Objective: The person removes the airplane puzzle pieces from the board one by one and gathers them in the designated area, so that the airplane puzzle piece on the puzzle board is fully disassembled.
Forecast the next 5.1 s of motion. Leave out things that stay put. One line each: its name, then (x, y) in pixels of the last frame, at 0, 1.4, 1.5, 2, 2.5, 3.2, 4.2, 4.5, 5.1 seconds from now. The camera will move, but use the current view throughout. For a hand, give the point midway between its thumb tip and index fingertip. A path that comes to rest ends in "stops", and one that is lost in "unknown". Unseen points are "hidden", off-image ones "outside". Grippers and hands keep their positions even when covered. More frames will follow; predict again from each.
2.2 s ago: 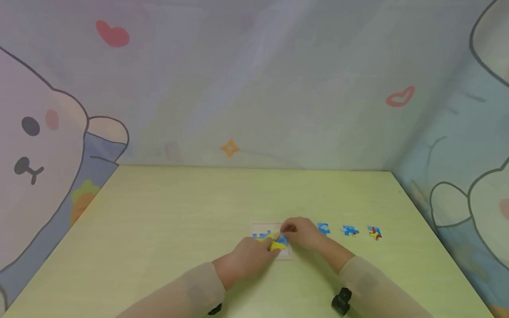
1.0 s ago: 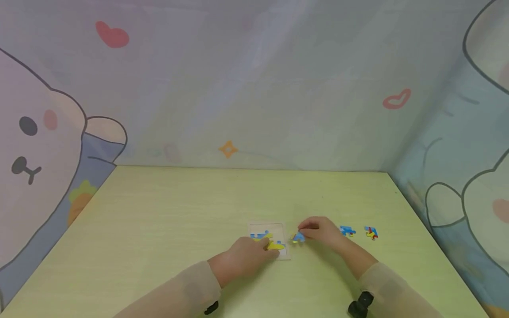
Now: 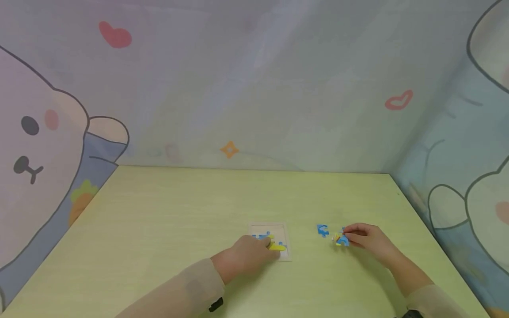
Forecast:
blue puzzle edge piece with yellow and red marks: (341, 239) (378, 252) (378, 252) (381, 255) stops
right hand: (337, 229) (369, 238) (370, 239) (374, 242) (374, 244) (352, 233) (273, 230) stops

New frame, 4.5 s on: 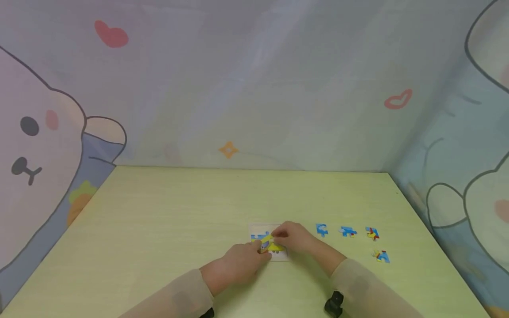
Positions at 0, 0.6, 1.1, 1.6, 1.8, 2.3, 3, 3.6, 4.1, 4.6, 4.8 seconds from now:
yellow and blue multi-tab puzzle piece: (268, 238) (268, 237) (268, 236) (276, 235) (282, 237) (298, 240) (320, 243) (337, 244) (347, 248) (352, 249) (353, 249)
right hand: (271, 232) (269, 231) (269, 228) (278, 228) (283, 228) (298, 230) (318, 233) (334, 237) (344, 240) (349, 242) (349, 241)

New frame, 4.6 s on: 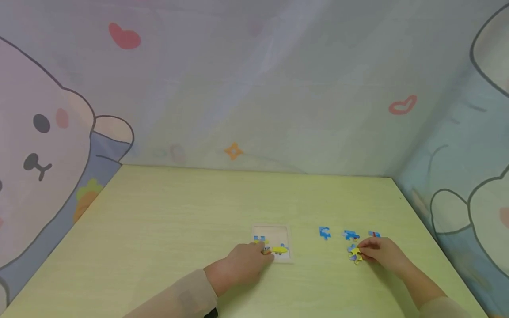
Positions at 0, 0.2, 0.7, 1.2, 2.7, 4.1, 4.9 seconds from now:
half blue, half yellow puzzle edge piece: (259, 239) (259, 239) (259, 239) (259, 239) (260, 240) (267, 237) (297, 239)
left hand: (264, 257) (264, 256) (265, 257) (263, 258) (256, 257) (256, 258) (255, 262)
right hand: (351, 245) (352, 245) (349, 240) (321, 234) (262, 234) (268, 229) (295, 231)

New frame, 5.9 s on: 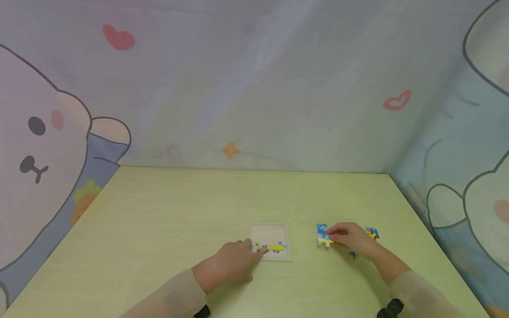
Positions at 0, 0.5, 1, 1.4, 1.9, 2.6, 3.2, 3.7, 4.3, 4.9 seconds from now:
left hand: (254, 260) (254, 260) (254, 261) (253, 261) (252, 261) (265, 269) stops
right hand: (321, 231) (323, 235) (323, 237) (322, 236) (315, 233) (277, 239) stops

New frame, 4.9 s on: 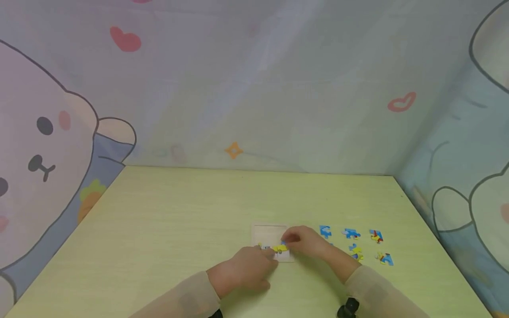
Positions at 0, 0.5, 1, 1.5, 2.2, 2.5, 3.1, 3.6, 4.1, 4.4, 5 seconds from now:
white and yellow puzzle corner piece: (283, 250) (288, 250) (296, 250) (307, 252) (322, 255) (328, 257) (340, 259) (350, 262) (361, 265) (367, 266) (384, 271)
right hand: (280, 238) (286, 236) (292, 236) (303, 238) (316, 241) (322, 242) (333, 244) (342, 248) (352, 251) (357, 252) (373, 256)

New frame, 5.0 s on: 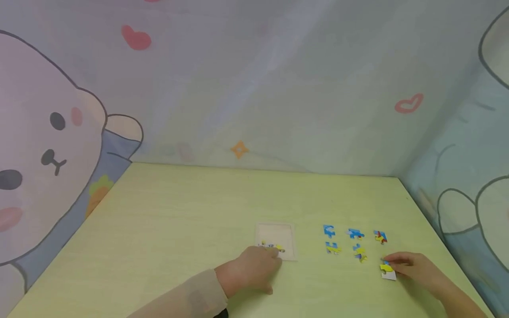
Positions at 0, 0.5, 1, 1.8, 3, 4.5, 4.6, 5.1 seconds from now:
white and yellow puzzle corner piece: (387, 271) (394, 278) (397, 280) (396, 279) (396, 279) (396, 279) (396, 279) hidden
white puzzle edge piece with red and yellow marks: (275, 247) (275, 247) (275, 247) (275, 247) (275, 249) (290, 248) (294, 249) (313, 255)
left hand: (270, 273) (271, 272) (271, 271) (256, 269) stops
right hand: (376, 256) (384, 263) (386, 264) (365, 255) (277, 241) (292, 238) (296, 238) (312, 244)

